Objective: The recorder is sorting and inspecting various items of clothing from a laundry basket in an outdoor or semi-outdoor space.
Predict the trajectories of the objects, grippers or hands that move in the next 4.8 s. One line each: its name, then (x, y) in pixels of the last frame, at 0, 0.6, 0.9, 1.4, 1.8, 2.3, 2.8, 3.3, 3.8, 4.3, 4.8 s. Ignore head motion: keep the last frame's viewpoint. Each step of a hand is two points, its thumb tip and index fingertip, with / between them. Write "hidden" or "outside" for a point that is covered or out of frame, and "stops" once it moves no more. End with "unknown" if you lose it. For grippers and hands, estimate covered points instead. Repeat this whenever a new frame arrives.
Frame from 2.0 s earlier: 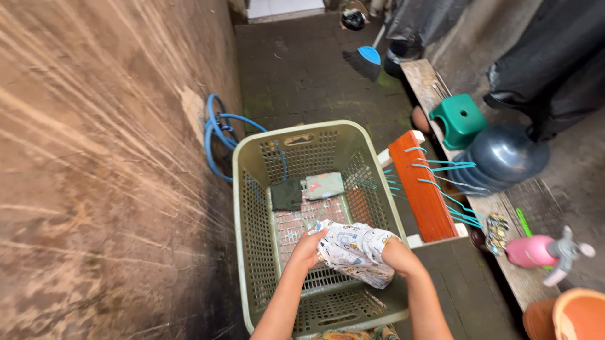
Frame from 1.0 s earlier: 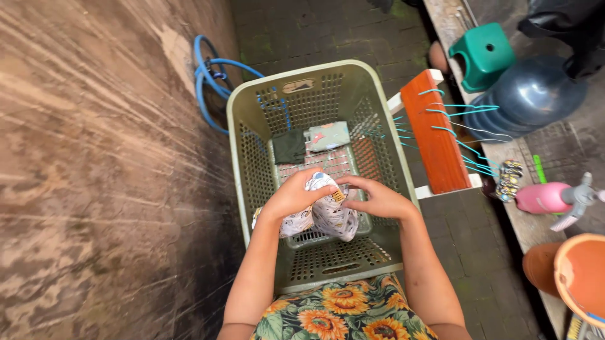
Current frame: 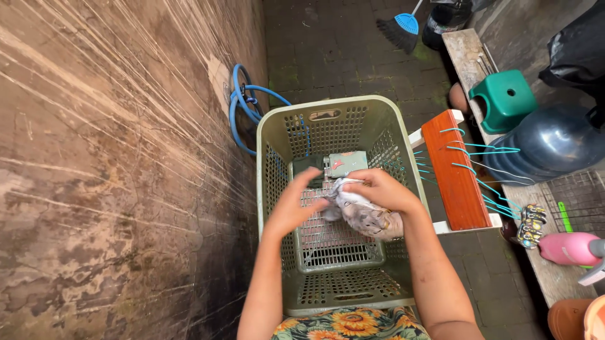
white patterned child's shirt: (361, 208) (336, 214) (324, 183) (334, 202) (325, 198) (349, 219) (333, 227) (340, 199) (325, 208) (333, 172) (344, 201)
left hand: (321, 200)/(312, 173) (342, 183)/(343, 187) (323, 167)/(328, 166) (333, 174)/(339, 171) (307, 161)/(319, 156) (380, 226)/(384, 227) (321, 195)/(321, 192) (300, 185)/(305, 194) (320, 185)/(319, 191) (338, 192)/(333, 193) (332, 197)/(333, 185)
right hand: (347, 189)/(343, 190) (361, 166)/(361, 163) (358, 167)/(353, 168) (336, 190)/(333, 176) (343, 187)/(337, 184) (346, 188)/(334, 183) (328, 207)/(324, 199) (400, 179)/(398, 175) (342, 206)/(342, 198) (336, 200)/(336, 186) (345, 207)/(345, 196)

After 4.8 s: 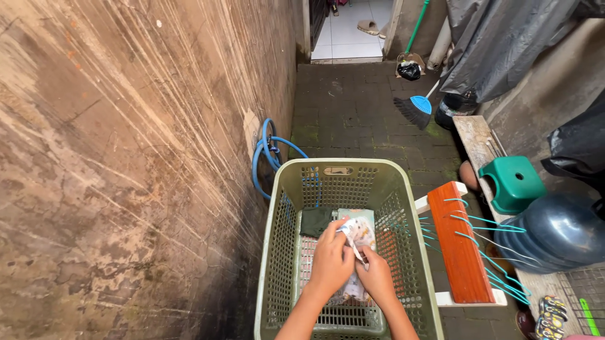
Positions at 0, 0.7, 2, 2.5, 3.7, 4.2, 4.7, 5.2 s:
white patterned child's shirt: (355, 253) (359, 249) (365, 273) (365, 264) (358, 262) (354, 254) (360, 247) (363, 257)
left hand: (345, 245)/(347, 234) (299, 227)/(299, 218) (290, 242)/(289, 237) (298, 239)/(293, 239) (367, 258)/(365, 239) (354, 250)/(348, 234) (366, 247)/(362, 234) (362, 244)/(359, 236)
right hand: (355, 260)/(356, 249) (420, 246)/(419, 241) (446, 263)/(448, 269) (441, 245)/(438, 223) (373, 245)/(370, 242) (365, 250)/(369, 248) (369, 249)/(377, 250) (368, 249)/(369, 243)

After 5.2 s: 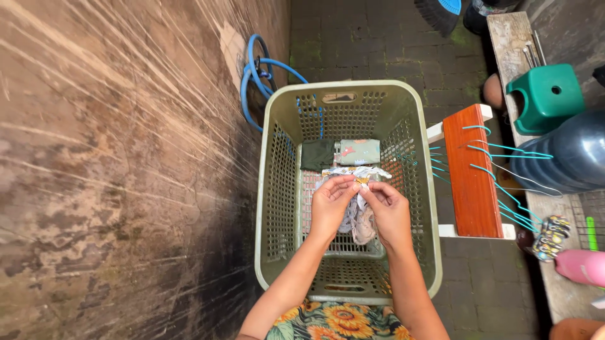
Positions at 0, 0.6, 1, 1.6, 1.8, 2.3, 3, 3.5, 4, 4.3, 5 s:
white patterned child's shirt: (356, 200) (356, 204) (349, 194) (357, 185) (353, 189) (353, 207) (355, 185) (355, 204) (350, 206) (343, 194) (353, 193)
left hand: (356, 188)/(353, 178) (357, 191)/(356, 182) (356, 190)/(353, 177) (351, 184)/(344, 175) (352, 183)/(343, 178) (358, 187)/(349, 177) (362, 204)/(351, 181) (362, 200)/(364, 194) (348, 187)/(352, 183) (348, 188)/(350, 177) (356, 191)/(352, 184)
right hand: (363, 191)/(364, 186) (365, 194)/(365, 190) (357, 193)/(360, 188) (355, 194)/(360, 189) (358, 192)/(361, 188) (366, 188)/(364, 187) (377, 185)/(375, 184) (384, 179)/(381, 179) (368, 186)/(363, 179) (357, 191)/(359, 188) (360, 184)/(367, 183)

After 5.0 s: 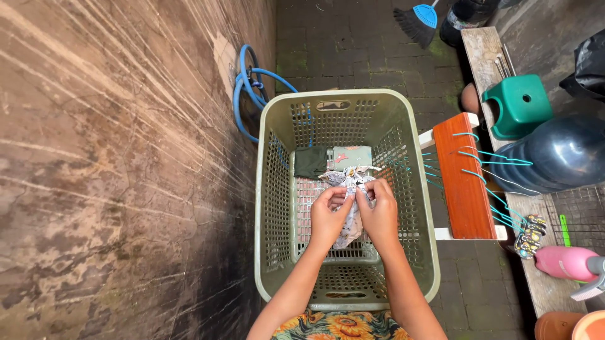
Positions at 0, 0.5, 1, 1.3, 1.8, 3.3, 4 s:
white patterned child's shirt: (350, 200) (346, 198) (346, 211) (348, 208) (353, 212) (342, 214) (339, 212)
left hand: (353, 199)/(348, 192) (352, 199)/(348, 195) (349, 197)/(348, 196) (349, 197)/(348, 196) (352, 200)/(353, 196) (349, 199)/(350, 196) (342, 189)/(342, 183)
right hand: (357, 192)/(364, 191) (355, 195)/(360, 189) (357, 196)/(359, 191) (361, 196)/(356, 192) (357, 201)/(359, 196) (362, 191)/(356, 190) (350, 204)/(353, 190)

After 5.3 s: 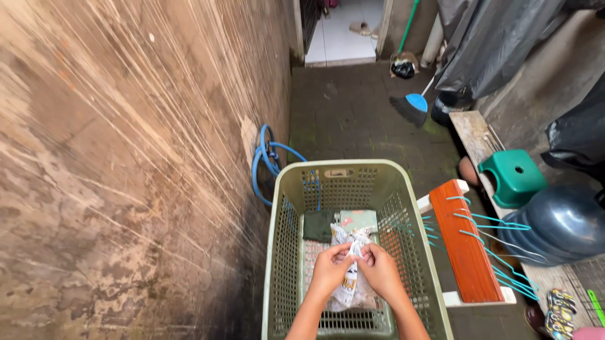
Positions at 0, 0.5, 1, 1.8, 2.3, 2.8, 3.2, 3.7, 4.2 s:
white patterned child's shirt: (352, 268) (353, 274) (352, 273) (359, 274) (349, 280) (349, 290) (336, 264) (341, 266) (347, 265)
left hand: (355, 258)/(353, 245) (357, 260)/(356, 247) (354, 257)/(354, 247) (360, 257)/(357, 245) (349, 251)/(353, 248) (346, 256)/(345, 257) (343, 255)/(337, 256) (347, 254)/(340, 256) (346, 251)/(343, 250)
right hand: (356, 260)/(363, 256) (361, 263)/(363, 258) (360, 258)/(358, 254) (366, 256)/(365, 249) (354, 262)/(357, 252) (351, 268)/(349, 262) (352, 258)/(351, 250) (354, 258)/(357, 254) (356, 258)/(361, 256)

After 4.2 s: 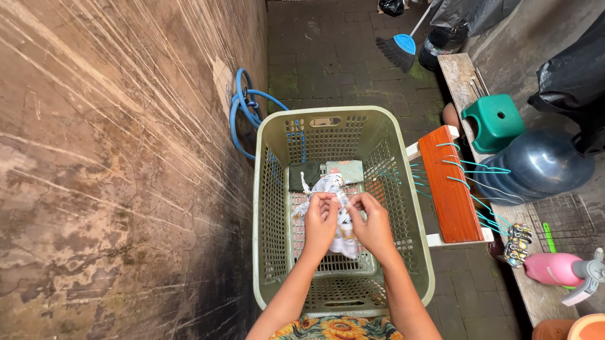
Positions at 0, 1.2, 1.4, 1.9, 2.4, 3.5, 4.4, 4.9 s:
white patterned child's shirt: (338, 213) (330, 225) (336, 225) (331, 231) (331, 230) (338, 223) (345, 221) (345, 220)
left hand: (338, 200)/(335, 199) (335, 205)/(334, 207) (335, 206)/(334, 208) (337, 210)/(336, 211) (345, 223)/(337, 211) (345, 210)/(338, 208) (350, 212)/(343, 210) (352, 209)/(345, 209)
right hand: (348, 207)/(353, 204) (357, 224)/(352, 213) (355, 224)/(350, 216) (352, 223)/(349, 219) (348, 220)/(354, 219) (351, 212)/(354, 210) (356, 211)/(356, 210) (358, 210)/(356, 209)

